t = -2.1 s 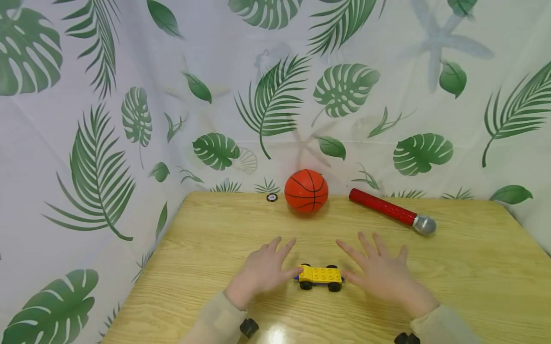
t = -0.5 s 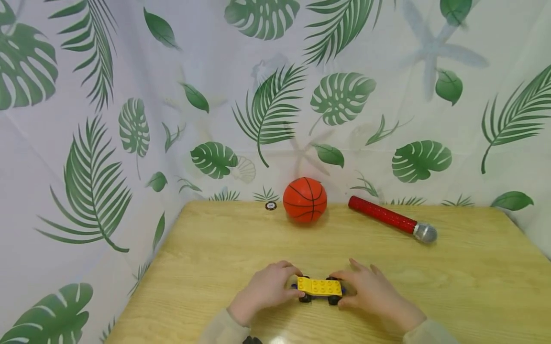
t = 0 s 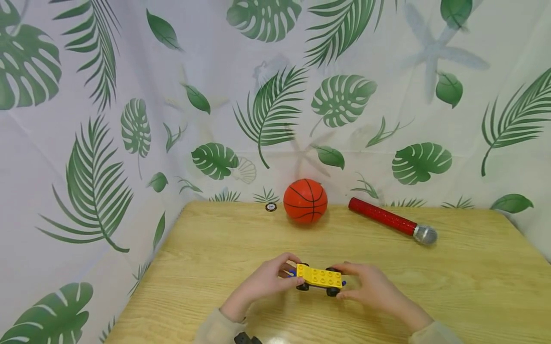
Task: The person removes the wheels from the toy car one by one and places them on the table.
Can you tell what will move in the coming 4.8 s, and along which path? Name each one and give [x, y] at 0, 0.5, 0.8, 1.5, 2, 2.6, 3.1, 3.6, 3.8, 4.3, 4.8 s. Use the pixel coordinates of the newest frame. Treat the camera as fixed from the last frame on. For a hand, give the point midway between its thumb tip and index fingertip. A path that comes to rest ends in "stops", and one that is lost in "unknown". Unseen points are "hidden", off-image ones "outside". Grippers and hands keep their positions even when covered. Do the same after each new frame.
yellow and blue toy car: [319, 277] [319, 266] [317, 255] [317, 243] [314, 241] [310, 244] [307, 245] [309, 250] [309, 252] [310, 262] [310, 265]
black toy wheel: [332, 269] [334, 259] [333, 249] [335, 239] [334, 241] [330, 248] [328, 253] [328, 259] [328, 263] [327, 274] [326, 279]
black toy wheel: [304, 265] [305, 251] [303, 241] [306, 226] [305, 224] [305, 226] [303, 229] [306, 232] [306, 234] [311, 242] [312, 245]
left hand: [311, 264] [310, 249] [308, 240] [309, 229] [306, 226] [306, 225] [307, 227] [308, 230] [309, 232] [312, 238] [316, 244]
right hand: [336, 273] [338, 261] [337, 251] [336, 242] [338, 238] [332, 242] [330, 246] [328, 251] [328, 255] [329, 266] [326, 274]

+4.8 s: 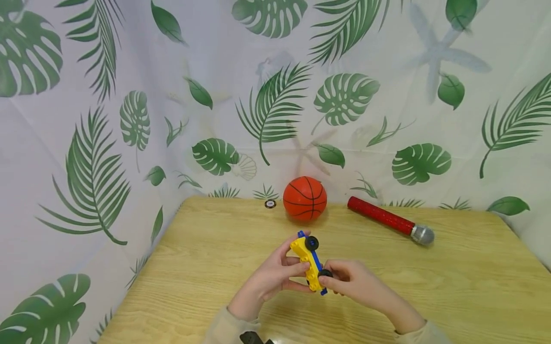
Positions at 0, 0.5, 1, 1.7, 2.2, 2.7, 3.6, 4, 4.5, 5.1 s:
yellow and blue toy car: [309, 263] [306, 260] [306, 258] [311, 256] [307, 254] [305, 253] [302, 252] [299, 250] stops
black toy wheel: [325, 276] [323, 272] [324, 269] [330, 268] [333, 269] [334, 262] [336, 249] stops
black toy wheel: [312, 243] [307, 239] [306, 237] [311, 237] [307, 233] [303, 233] [299, 232] [295, 230] stops
left hand: [316, 241] [312, 240] [312, 237] [315, 236] [312, 235] [307, 235] [303, 233] [301, 233] stops
right hand: [325, 272] [322, 266] [325, 263] [330, 262] [335, 264] [339, 258] [337, 243] [342, 234] stops

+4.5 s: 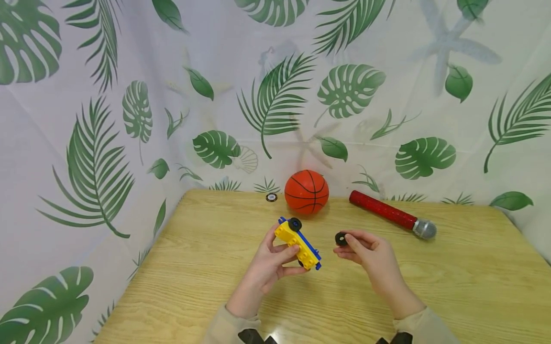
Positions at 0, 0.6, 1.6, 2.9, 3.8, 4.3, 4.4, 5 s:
black toy wheel: [341, 239] [341, 241] [332, 252] [331, 260] stops
right hand: [345, 228] [344, 230] [338, 244] [336, 249] [336, 249] [340, 244] [339, 240] [339, 223]

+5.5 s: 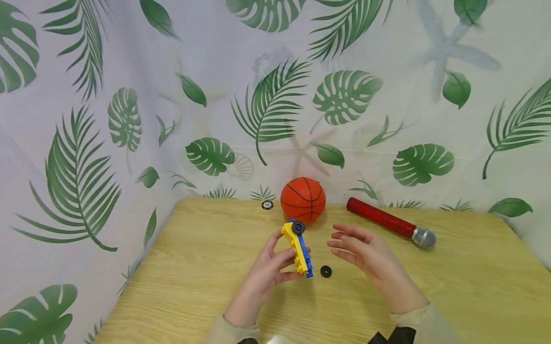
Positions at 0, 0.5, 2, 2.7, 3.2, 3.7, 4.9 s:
yellow and blue toy car: [298, 248] [302, 250] [307, 258] [309, 258] [309, 267] stops
black toy wheel: [298, 227] [305, 230] [318, 242] [324, 245] [323, 253] stops
left hand: [298, 231] [301, 233] [309, 241] [314, 241] [316, 247] stops
right hand: [340, 226] [333, 225] [322, 234] [326, 237] [326, 243] stops

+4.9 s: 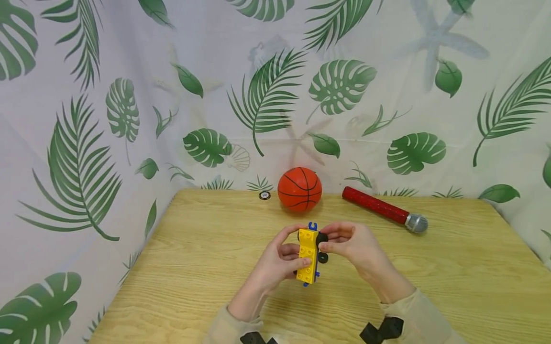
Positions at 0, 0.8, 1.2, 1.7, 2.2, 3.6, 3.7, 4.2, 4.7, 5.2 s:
yellow and blue toy car: [307, 254] [307, 254] [307, 254] [306, 253] [299, 247] [292, 241] stops
black toy wheel: [322, 240] [322, 238] [322, 238] [323, 232] [329, 230] [354, 244] [353, 244] [351, 247] [351, 250] [351, 255]
left hand: [314, 236] [313, 235] [314, 235] [312, 234] [306, 228] [298, 227] stops
right hand: [323, 232] [324, 230] [324, 231] [327, 226] [333, 223] [352, 235] [352, 236] [352, 239] [354, 242] [355, 246]

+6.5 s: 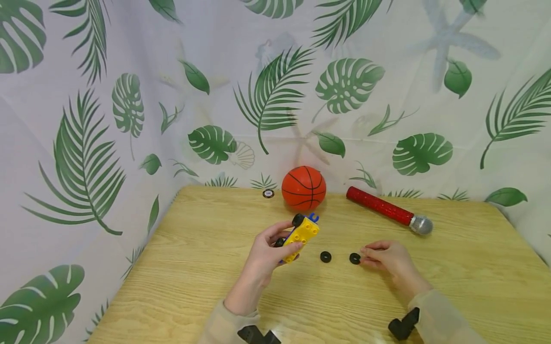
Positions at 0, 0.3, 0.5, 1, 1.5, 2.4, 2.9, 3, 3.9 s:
yellow and blue toy car: [299, 238] [301, 236] [302, 237] [304, 243] stops
right hand: [364, 243] [362, 233] [358, 225] [351, 219] [344, 222] [334, 228] [326, 234] [325, 235] [323, 243]

